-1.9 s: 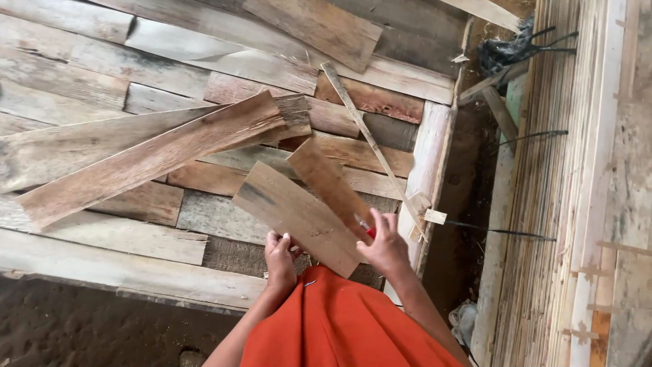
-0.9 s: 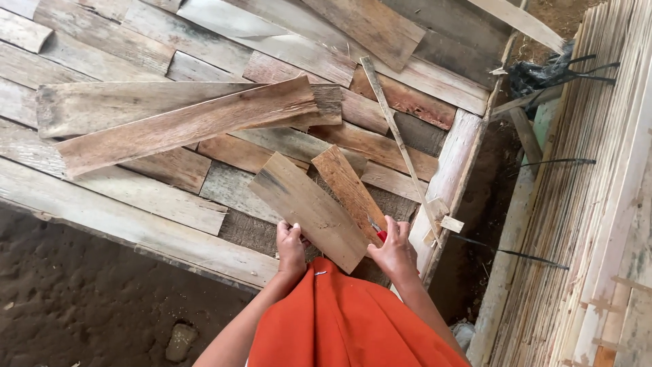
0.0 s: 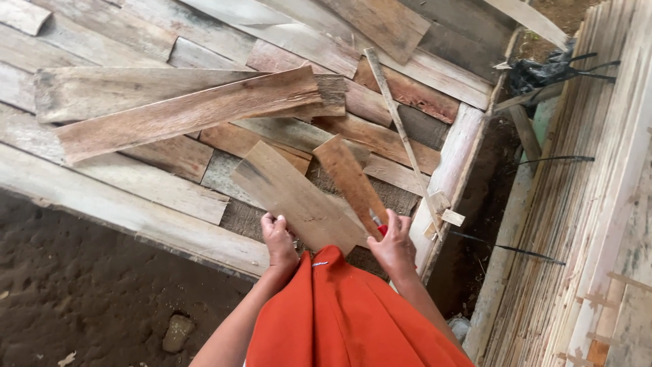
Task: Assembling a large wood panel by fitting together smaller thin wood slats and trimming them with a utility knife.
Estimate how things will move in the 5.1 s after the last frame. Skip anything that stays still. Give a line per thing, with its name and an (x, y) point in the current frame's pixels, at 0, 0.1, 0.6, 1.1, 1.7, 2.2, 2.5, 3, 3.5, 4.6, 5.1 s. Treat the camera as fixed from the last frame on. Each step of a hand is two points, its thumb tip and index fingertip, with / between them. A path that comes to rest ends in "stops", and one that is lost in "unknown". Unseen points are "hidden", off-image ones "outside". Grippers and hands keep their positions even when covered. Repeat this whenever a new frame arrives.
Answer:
light tan wood slat: (297, 200) (302, 205) (304, 211) (285, 205) (278, 191) (339, 150) (357, 155) (385, 170) (430, 172) (450, 140) (452, 136)
orange-brown wood slat: (352, 187) (358, 182) (335, 184) (306, 199) (341, 188) (332, 172) stops
red utility knife: (381, 227) (387, 226) (372, 225) (349, 231) (373, 225) (414, 225) (423, 184) (453, 229) (458, 207) (435, 174) (434, 174)
long narrow wood strip: (402, 136) (402, 136) (402, 136) (402, 136) (402, 136) (402, 136) (395, 115) (493, 148) hidden hidden hidden
left hand: (281, 218)/(278, 213) (288, 221)/(284, 217) (298, 225)/(298, 222) (291, 224)/(294, 221) (265, 214)/(267, 211) (315, 159)/(319, 155) (329, 153)/(333, 149) (360, 169)/(362, 166) (416, 154)/(420, 146) (395, 158)/(411, 133) (408, 156)/(426, 132)
right hand: (371, 242)/(387, 212) (375, 239)/(393, 209) (363, 240)/(376, 206) (343, 246)/(350, 209) (366, 239)/(379, 208) (399, 208)/(396, 200) (412, 189)/(423, 181) (443, 223)/(448, 222) (443, 192)/(446, 187) (435, 156)/(438, 161) (433, 158)/(439, 163)

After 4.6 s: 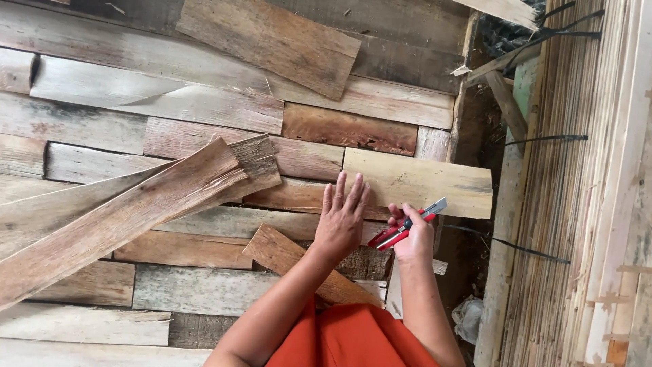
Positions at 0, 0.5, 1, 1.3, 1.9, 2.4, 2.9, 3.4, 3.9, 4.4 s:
red utility knife: (407, 225) (407, 224) (406, 223) (405, 222) (415, 235) (416, 175) (416, 170) (419, 230) (420, 234) (419, 267)
left hand: (356, 220)/(368, 187) (371, 217)/(386, 183) (379, 207)/(387, 181) (380, 206)/(388, 180) (377, 208)/(393, 179) (380, 203)/(395, 179) (383, 201)/(395, 179) (384, 204)/(394, 181) (383, 207)/(400, 174) (373, 208)/(395, 182)
right hand: (403, 205)/(409, 207) (401, 206)/(410, 207) (401, 204)/(411, 207) (401, 204)/(412, 207) (423, 209)/(421, 215) (413, 175)/(416, 180) (411, 175)/(414, 179) (412, 173)/(413, 179) (413, 178)/(418, 180) (410, 208)/(414, 207)

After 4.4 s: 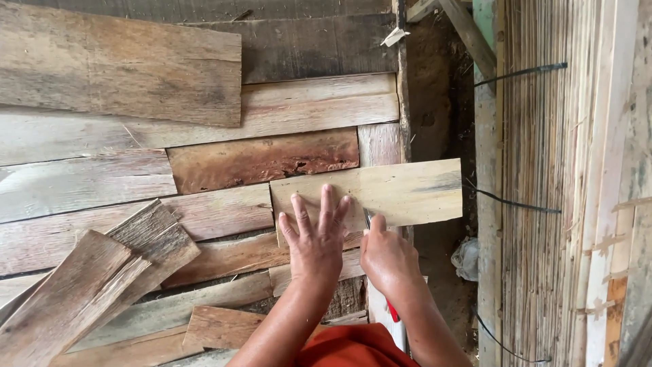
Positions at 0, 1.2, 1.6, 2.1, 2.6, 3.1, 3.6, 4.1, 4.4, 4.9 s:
red utility knife: (391, 308) (383, 268) (385, 271) (395, 322) (387, 269) (387, 266) (392, 301) (398, 311) (382, 273) (429, 249)
left hand: (329, 236)/(347, 198) (338, 234)/(348, 199) (339, 235)/(347, 200) (331, 236)/(346, 200) (336, 234)/(347, 199) (338, 233)/(347, 199) (335, 233)/(346, 198) (329, 237)/(344, 198) (329, 237)/(345, 199) (352, 241)/(340, 204)
right hand: (367, 235)/(375, 227) (363, 194)/(367, 194) (362, 196)/(367, 199) (369, 251)/(372, 252) (365, 195)/(372, 194) (363, 196)/(367, 195) (369, 228)/(371, 227) (367, 248)/(373, 247) (375, 251)/(372, 247) (438, 218)/(444, 223)

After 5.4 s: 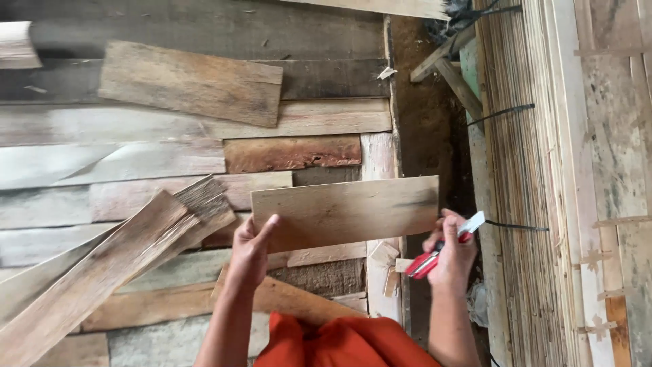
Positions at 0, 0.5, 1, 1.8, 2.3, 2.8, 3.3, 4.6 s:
light tan wood slat: (346, 213) (348, 317) (316, 324) (227, 332) (328, 266) (336, 193) (330, 190) (326, 187)
red utility knife: (443, 247) (442, 275) (411, 275) (353, 328) (388, 302) (388, 219) (380, 206) (354, 187)
left hand: (279, 214)/(278, 205) (272, 314)/(273, 325) (244, 335)/(244, 346) (206, 349)/(194, 325) (291, 293)/(283, 261) (299, 227)/(292, 191) (313, 221)/(306, 192) (315, 219)/(304, 191)
right hand: (450, 215)/(446, 213) (418, 278)/(414, 272) (382, 276)/(388, 271) (331, 339)/(341, 325) (364, 281)/(375, 263) (370, 196)/(374, 187) (361, 193)/(367, 182) (347, 194)/(348, 180)

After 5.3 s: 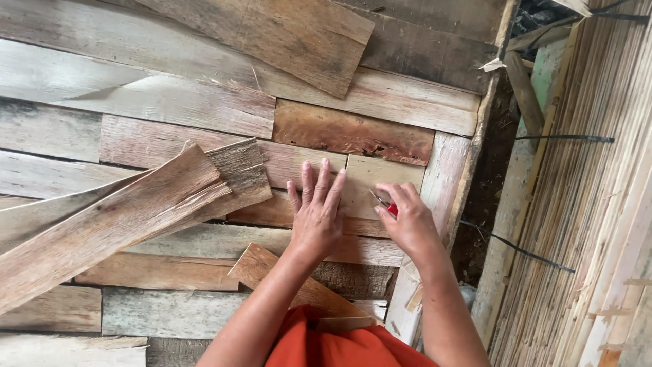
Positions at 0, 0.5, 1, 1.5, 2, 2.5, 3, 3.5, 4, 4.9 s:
red utility knife: (389, 207) (429, 233) (431, 227) (431, 229) (435, 234) (442, 232) (451, 230) (456, 228) (466, 230) (482, 231)
left hand: (345, 213)/(345, 172) (347, 213)/(354, 181) stops
right hand: (379, 213)/(376, 190) (365, 214)/(367, 212) (362, 210)/(366, 211) (367, 208)/(366, 211) (371, 211)/(369, 215) (378, 211)/(377, 212) (387, 213)/(386, 213) (389, 212)/(392, 212) (400, 214)/(400, 215) (421, 215)/(416, 220)

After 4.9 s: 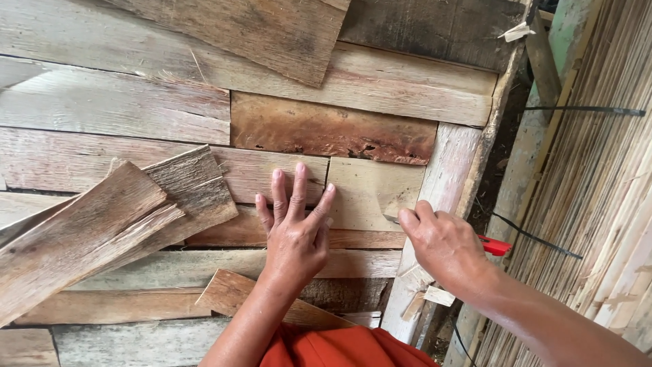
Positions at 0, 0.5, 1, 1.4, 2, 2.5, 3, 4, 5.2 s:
light tan wood slat: (373, 195) (372, 194) (371, 194) (369, 197) (369, 197) (370, 198) (353, 263) (322, 333) (316, 321)
red utility knife: (491, 245) (505, 249) (513, 253) (517, 253) (516, 289) (413, 281) (406, 316) (365, 354) (405, 358)
left hand: (330, 222)/(335, 188) (330, 222)/(334, 188) (328, 222)/(333, 189) (336, 229)/(326, 181) (322, 242)/(287, 192) (340, 206)/(313, 155) (335, 340)/(324, 306) outside/(342, 364) (308, 362)/(316, 324)
right hand: (418, 223)/(413, 228) (435, 227)/(428, 231) (438, 226)/(433, 233) (439, 229)/(439, 231) (441, 247)/(447, 253) (395, 275)/(397, 263) (393, 292)/(401, 284) (350, 342)/(348, 330) (371, 354)/(391, 319)

